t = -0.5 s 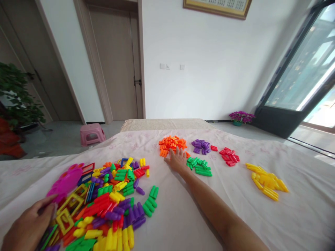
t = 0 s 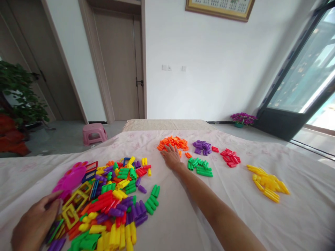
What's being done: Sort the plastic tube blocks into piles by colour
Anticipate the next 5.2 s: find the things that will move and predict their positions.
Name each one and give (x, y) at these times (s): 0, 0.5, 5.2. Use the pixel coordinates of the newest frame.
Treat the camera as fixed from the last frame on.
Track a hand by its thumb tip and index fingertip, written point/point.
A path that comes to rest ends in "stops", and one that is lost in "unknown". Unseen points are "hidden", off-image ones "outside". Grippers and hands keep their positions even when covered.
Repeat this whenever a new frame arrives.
right hand: (163, 155)/(161, 153) (172, 150)/(173, 142) unknown

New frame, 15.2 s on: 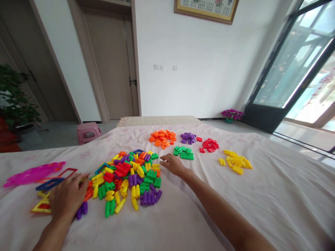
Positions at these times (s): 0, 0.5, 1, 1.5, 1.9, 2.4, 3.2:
yellow tube block: (155, 167) (157, 166) (206, 146) hidden hidden hidden hidden
yellow tube block: (155, 169) (155, 169) (155, 169) (155, 169) (156, 170) (173, 149) (228, 164)
right hand: (162, 162)/(161, 160) (158, 166)/(158, 166) (210, 144)/(201, 146) (201, 144)/(198, 145) (160, 168)/(157, 168) (174, 151)/(173, 152) (194, 145)/(194, 143)

